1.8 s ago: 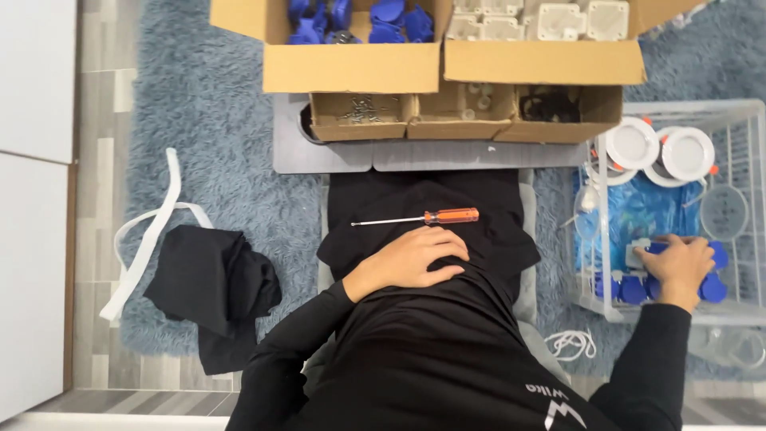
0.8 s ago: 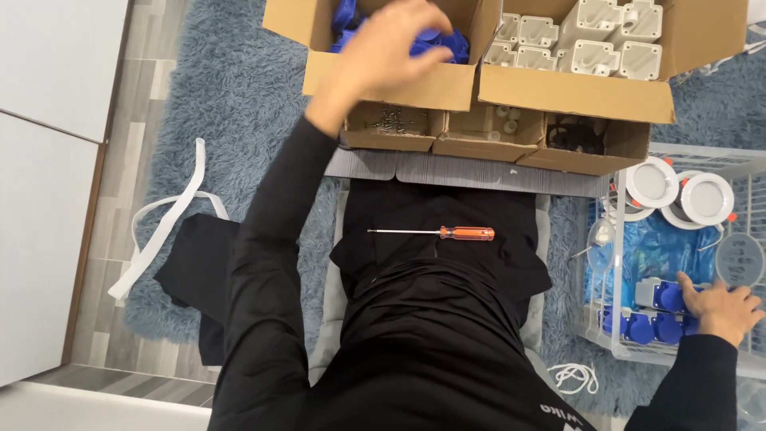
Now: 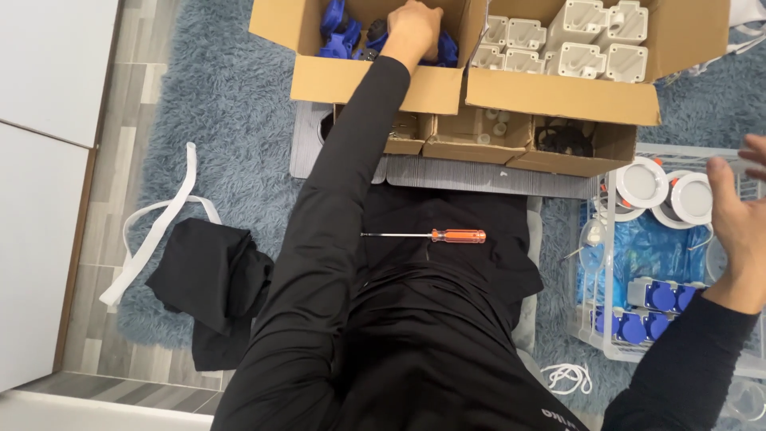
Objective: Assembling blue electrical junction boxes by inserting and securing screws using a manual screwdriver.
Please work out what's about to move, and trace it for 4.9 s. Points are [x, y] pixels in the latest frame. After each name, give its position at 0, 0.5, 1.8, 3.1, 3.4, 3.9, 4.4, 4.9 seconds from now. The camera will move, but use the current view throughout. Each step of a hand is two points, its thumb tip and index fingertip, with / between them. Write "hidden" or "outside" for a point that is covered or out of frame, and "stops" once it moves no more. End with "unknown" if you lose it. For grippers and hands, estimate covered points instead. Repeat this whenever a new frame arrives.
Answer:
blue socket with black core: hidden hidden [432, 199] [441, 182] stops
black rubber gasket: hidden hidden hidden hidden [479, 187] [457, 197] [456, 202] [454, 186]
left hand: [422, 53]/[428, 25] [423, 39]/[437, 2] [434, 221]/[441, 190] [446, 202]/[445, 183] [453, 203]/[445, 176] [441, 201]/[446, 199] [439, 204]/[443, 203] [440, 191]/[442, 191]
right hand: [714, 163]/[748, 139] [594, 173]/[601, 149] [586, 141]/[594, 142] [557, 176]/[551, 164] [505, 186]/[499, 182] [472, 200]/[470, 195] [469, 202]/[469, 199] [467, 191]/[466, 189]

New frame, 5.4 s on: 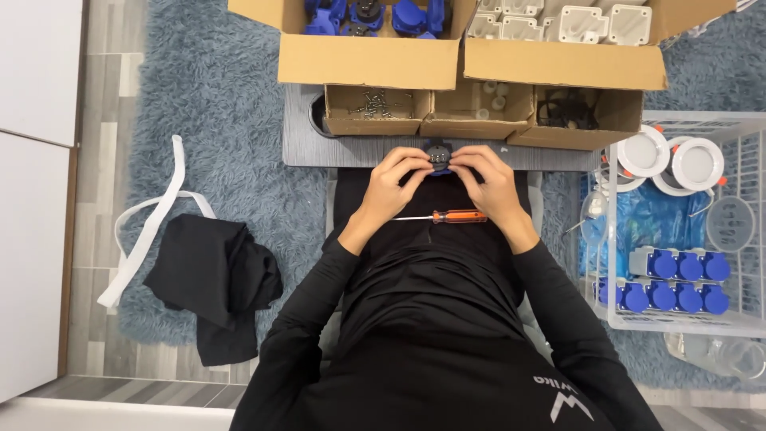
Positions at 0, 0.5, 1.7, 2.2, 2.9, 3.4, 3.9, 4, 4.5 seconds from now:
blue socket with black core: [439, 158] [438, 158] [436, 158] [436, 152] [439, 163] [445, 169] [443, 171] [440, 172] [415, 173]
black rubber gasket: [439, 166] [438, 166] [436, 170] [435, 165] [436, 173] [442, 175] [443, 166] [439, 168] [416, 180]
left hand: [429, 167]/[431, 166] [427, 165]/[430, 164] [440, 177]/[425, 148] [439, 172]/[419, 138] [438, 180]/[424, 147] [441, 183]/[440, 154] [428, 169]/[426, 167] [427, 169]/[422, 170] [400, 161]/[396, 168]
right hand: [453, 163]/[451, 162] [449, 163]/[447, 161] [450, 170]/[447, 167] [448, 164]/[446, 163] [459, 163]/[457, 158] [463, 161]/[460, 154] [455, 164]/[457, 151] [453, 166]/[450, 153] outside

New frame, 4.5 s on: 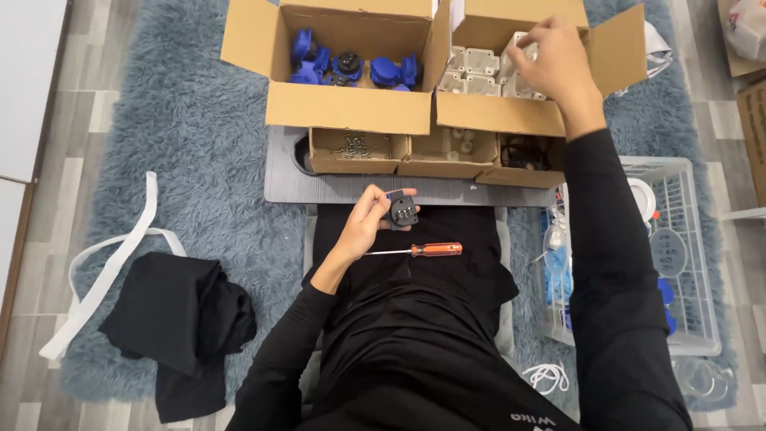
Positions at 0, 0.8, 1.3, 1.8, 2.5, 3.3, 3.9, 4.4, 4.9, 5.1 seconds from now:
blue socket with black core: [402, 210] [386, 195] [392, 210] [432, 236] [428, 228] [394, 220] [384, 217] stops
black rubber gasket: [402, 217] [382, 197] hidden hidden hidden hidden hidden hidden hidden hidden
white plastic housing: [522, 60] [563, 94] [440, 221] [435, 237] [432, 231] [403, 213] stops
left hand: [386, 199]/[383, 206] [382, 212]/[376, 181] [408, 235]/[394, 187] [440, 255]/[442, 217] [437, 253]/[434, 209] [409, 218]/[409, 194] [397, 207]/[394, 193] stops
right hand: [515, 50]/[522, 51] [622, 90]/[571, 60] [443, 251]/[436, 205] [423, 257]/[434, 214] [423, 248]/[441, 203] [406, 232]/[407, 202] [425, 145]/[435, 147] [434, 141]/[447, 148] [438, 140]/[456, 157] [441, 136]/[450, 148]

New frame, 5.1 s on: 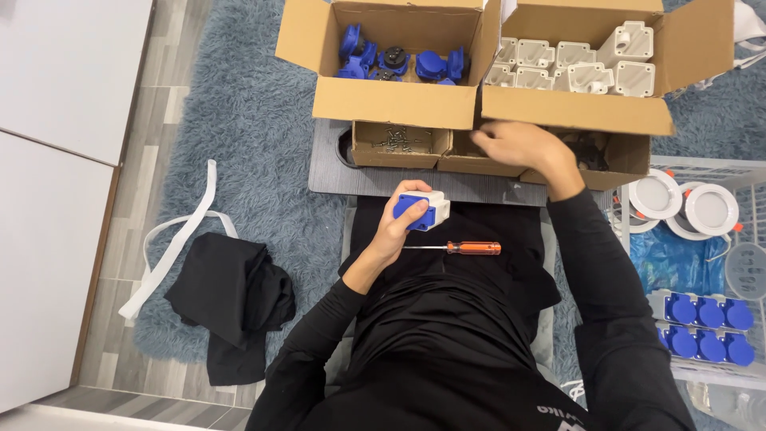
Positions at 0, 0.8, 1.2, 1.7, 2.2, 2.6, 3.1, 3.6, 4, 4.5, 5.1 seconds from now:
orange-handled screwdriver: [455, 248] [455, 248] [455, 248] [455, 248] [455, 248] [455, 248] [455, 248] [450, 256] [474, 215] [410, 130] [395, 118]
blue socket with black core: [413, 213] [410, 210] [409, 210] [413, 211] [426, 218] [442, 229] [428, 195] [448, 185] stops
white plastic housing: [432, 206] [428, 202] [427, 200] [429, 200] [432, 200] [442, 206] [434, 187] [438, 198] stops
left hand: [423, 201]/[427, 189] [419, 197]/[424, 186] [417, 196]/[422, 184] [424, 202]/[424, 185] [451, 220]/[435, 192] [465, 231]/[445, 198] [452, 218]/[435, 171] [455, 207]/[439, 176] [460, 201]/[438, 171] [455, 208]/[435, 163] [460, 210]/[427, 161]
right hand: [476, 133]/[485, 147] [449, 209]/[456, 196] [445, 214]/[442, 202] [449, 214]/[446, 202] [451, 212]/[452, 201] [461, 199]/[456, 209] [463, 269]/[458, 253] [473, 263]/[468, 249] [542, 233]/[551, 211] [493, 147]/[509, 130] [472, 131]/[485, 111]

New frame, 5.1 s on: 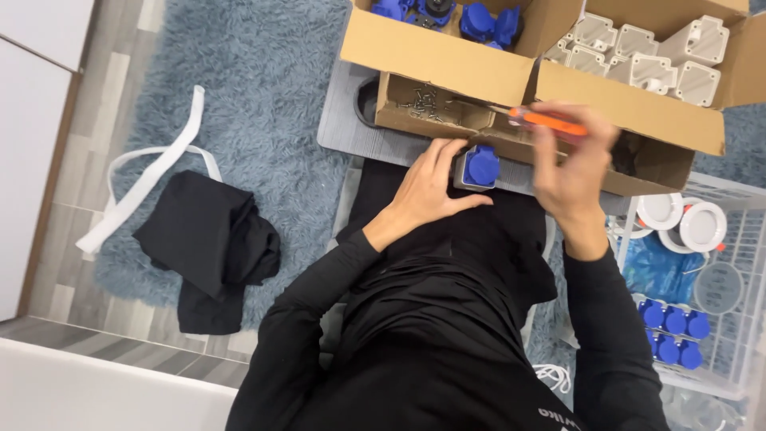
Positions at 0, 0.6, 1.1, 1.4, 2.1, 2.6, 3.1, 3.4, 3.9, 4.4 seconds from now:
orange-handled screwdriver: [523, 116] [596, 160] [598, 180] [595, 184] [676, 156] [619, 124] [593, 124] [581, 129] [593, 132] [594, 130]
small metal screw: hidden [455, 124] [456, 137] [451, 141] [526, 179] [517, 162] [515, 167] [511, 166] [516, 170] [515, 170]
left hand: [490, 202]/[467, 140] [453, 134]/[463, 115] [443, 143]/[448, 130] [444, 144]/[447, 134] [493, 212]/[499, 168] [490, 198]/[487, 159] stops
right hand: [541, 121]/[567, 102] [641, 168]/[675, 157] [627, 189]/[650, 176] [619, 193]/[646, 176] [696, 128]/outside [628, 96]/[707, 53] [568, 118]/[617, 43] [543, 94]/[611, 46] [569, 132]/[600, 51] [564, 114]/[594, 43]

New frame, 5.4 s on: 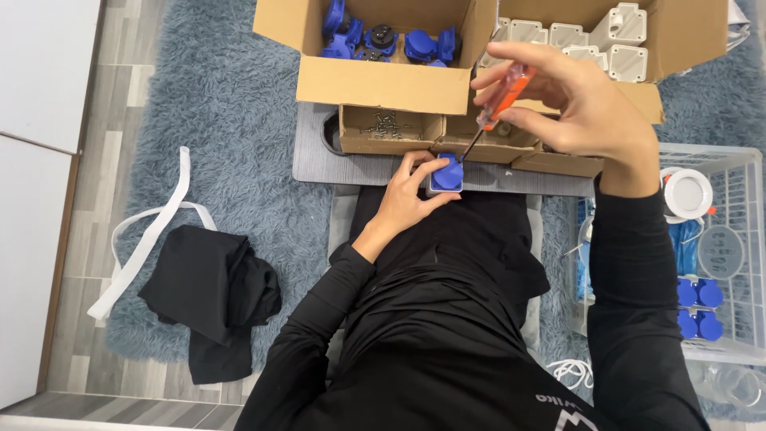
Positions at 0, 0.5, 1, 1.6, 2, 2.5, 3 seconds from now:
right hand: [507, 126]/[491, 51] [475, 102]/[495, 49] [487, 114]/[489, 52] [516, 129]/[493, 73] [476, 91]/[497, 49] [499, 132]/[487, 74] [491, 125]/[488, 64]

